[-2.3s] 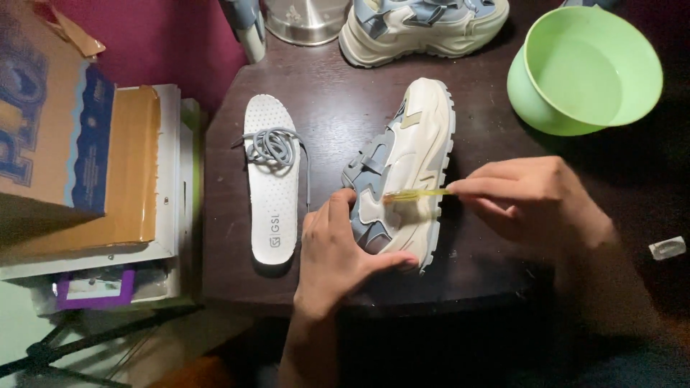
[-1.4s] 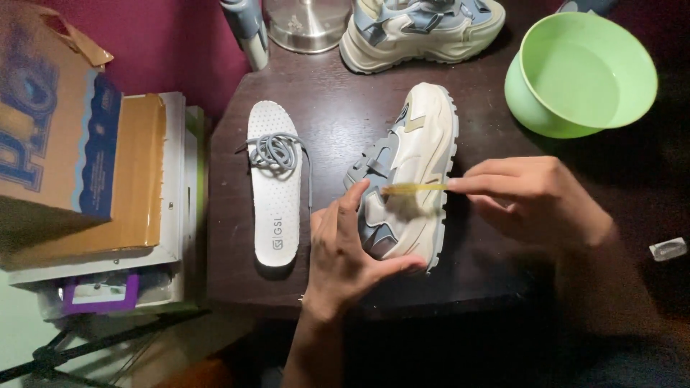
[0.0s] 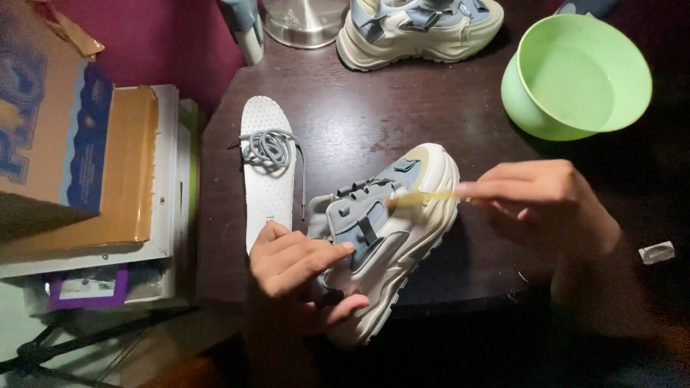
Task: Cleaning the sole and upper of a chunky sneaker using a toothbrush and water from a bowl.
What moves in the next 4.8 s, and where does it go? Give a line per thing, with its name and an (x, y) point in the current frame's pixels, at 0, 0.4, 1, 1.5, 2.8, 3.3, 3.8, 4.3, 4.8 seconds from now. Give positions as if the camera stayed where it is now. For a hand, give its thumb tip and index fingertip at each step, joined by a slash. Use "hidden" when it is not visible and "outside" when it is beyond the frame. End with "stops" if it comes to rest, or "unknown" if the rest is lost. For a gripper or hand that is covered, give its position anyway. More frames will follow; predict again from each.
white and blue chunky sneaker: (386, 237) (387, 234) (388, 230) (396, 231) (415, 213) stops
yellow toothbrush: (450, 195) (464, 177) (460, 190) (450, 224) (466, 172) (469, 192) (441, 195) (440, 191) (448, 196)
left hand: (375, 300)/(353, 248) (375, 301)/(355, 248) (380, 292)/(353, 243) (390, 299)/(366, 248) (413, 259)/(389, 235) (421, 262)/(404, 240) (410, 259)/(376, 231) (408, 257)/(368, 224) (412, 256)/(370, 223)
right hand: (479, 201)/(456, 193) (488, 190)/(469, 189) (492, 198)/(474, 193) (481, 236)/(459, 221) (493, 190)/(481, 179) (502, 215)/(480, 198) (472, 210)/(453, 199) (465, 208)/(453, 194) (477, 208)/(461, 200)

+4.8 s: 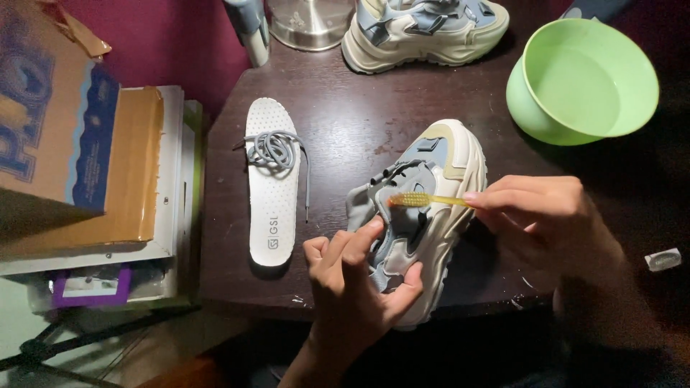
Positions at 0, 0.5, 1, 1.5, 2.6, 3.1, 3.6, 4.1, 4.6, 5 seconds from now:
white and blue chunky sneaker: (420, 216) (420, 214) (410, 214) (390, 204) (432, 194) (420, 178) (425, 181) (425, 184) (423, 188) (417, 190)
yellow toothbrush: (453, 200) (465, 204) (460, 195) (468, 178) (482, 146) (470, 162) (495, 157) (501, 165) (474, 178) (480, 167)
left hand: (416, 260)/(374, 227) (412, 259)/(368, 224) (398, 256)/(363, 204) (376, 210)/(382, 204) (452, 248)/(428, 193) (435, 220)/(417, 176) (437, 231)/(416, 180) (427, 241)/(417, 189) (430, 243)/(418, 196) (436, 248)/(419, 200)
right hand: (482, 214)/(466, 205) (494, 219)/(478, 214) (472, 209)/(461, 191) (480, 192)/(472, 176) (498, 166)/(492, 151) (489, 182)/(478, 162) (519, 167)/(508, 158) (537, 175)/(513, 164) (507, 192)/(485, 176) (498, 181)/(495, 169)

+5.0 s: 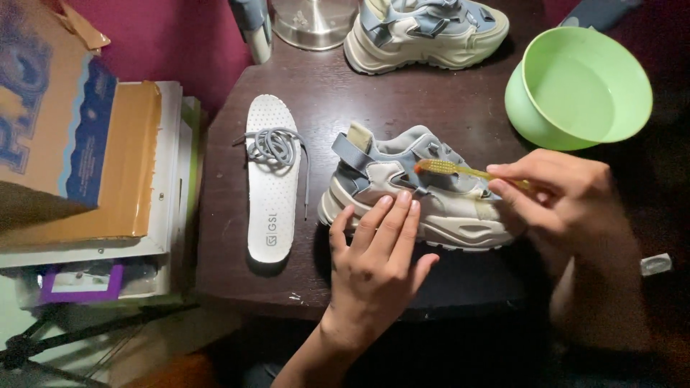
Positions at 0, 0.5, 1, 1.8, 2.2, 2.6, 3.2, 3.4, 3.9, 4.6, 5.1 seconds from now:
white and blue chunky sneaker: (415, 194) (409, 195) (407, 194) (415, 195) (424, 244) (418, 246) (405, 249) (406, 249) (410, 242) (419, 200) (389, 199)
yellow toothbrush: (477, 174) (430, 169) (424, 166) (460, 174) (447, 237) (449, 227) (450, 228) (451, 229) (471, 210) (453, 204) (447, 220)
left hand: (432, 252)/(416, 204) (433, 263)/(417, 205) (435, 261)/(420, 203) (431, 260)/(419, 201) (388, 234)/(340, 225) (341, 226)/(341, 209) (337, 227)/(339, 221) (330, 226)/(326, 214) (337, 231)/(350, 221) (389, 231)/(340, 201) (366, 228)/(334, 215)
right hand: (495, 187)/(492, 176) (451, 186)/(440, 164) (443, 180)/(435, 161) (474, 192)/(468, 173) (472, 238)/(458, 227) (474, 232)/(460, 219) (480, 236)/(460, 223) (481, 238)/(462, 225) (502, 225)/(479, 208) (479, 218)/(463, 200) (469, 239)/(458, 221)

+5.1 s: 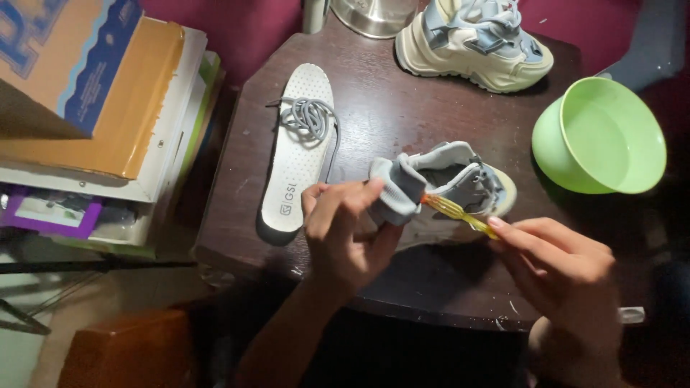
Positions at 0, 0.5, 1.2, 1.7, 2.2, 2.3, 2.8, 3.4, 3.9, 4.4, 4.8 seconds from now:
white and blue chunky sneaker: (437, 189) (414, 162) (415, 166) (428, 174) (429, 173) (430, 173) (423, 171) (427, 172) (430, 171) (425, 168) (425, 166)
yellow toothbrush: (478, 224) (449, 224) (471, 241) (578, 267) (513, 286) (515, 278) (516, 293) (510, 274) (514, 295) (511, 264) (505, 296)
left hand: (403, 213)/(379, 191) (393, 208)/(394, 202) (417, 216)/(415, 227) (443, 242)/(435, 256) (456, 248)/(445, 258) (459, 250)/(446, 263) (455, 250)/(438, 267) (453, 250)/(444, 262) (450, 249)/(444, 264) (447, 242)/(439, 255) (439, 236)/(442, 254)
right hand: (496, 247)/(490, 227) (466, 233)/(456, 223) (487, 259)/(480, 238) (588, 346)/(571, 336) (528, 361)/(521, 332) (510, 320)/(511, 291) (519, 364)/(515, 335) (515, 335)/(508, 305) (522, 365)/(522, 343) (508, 314)/(509, 295) (514, 370)/(512, 345)

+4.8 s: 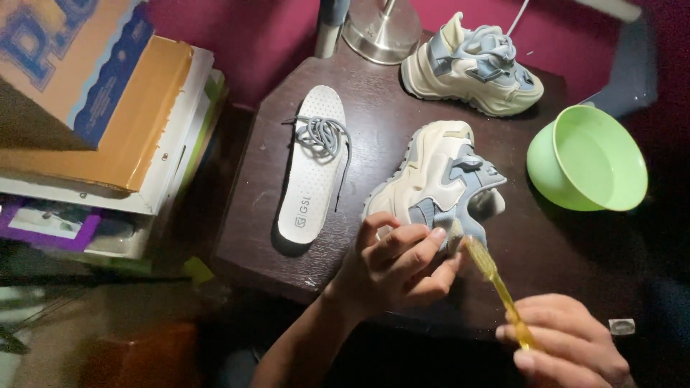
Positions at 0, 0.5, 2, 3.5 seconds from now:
yellow toothbrush: (511, 308) (509, 287) (547, 233) (472, 202)
left hand: (452, 251)/(455, 267) (460, 259)/(450, 271) (440, 249)/(427, 221) (434, 263)/(414, 237)
right hand: (522, 379)/(520, 355) (528, 357)/(519, 326) (589, 284)/(565, 249) (444, 213)/(455, 204)

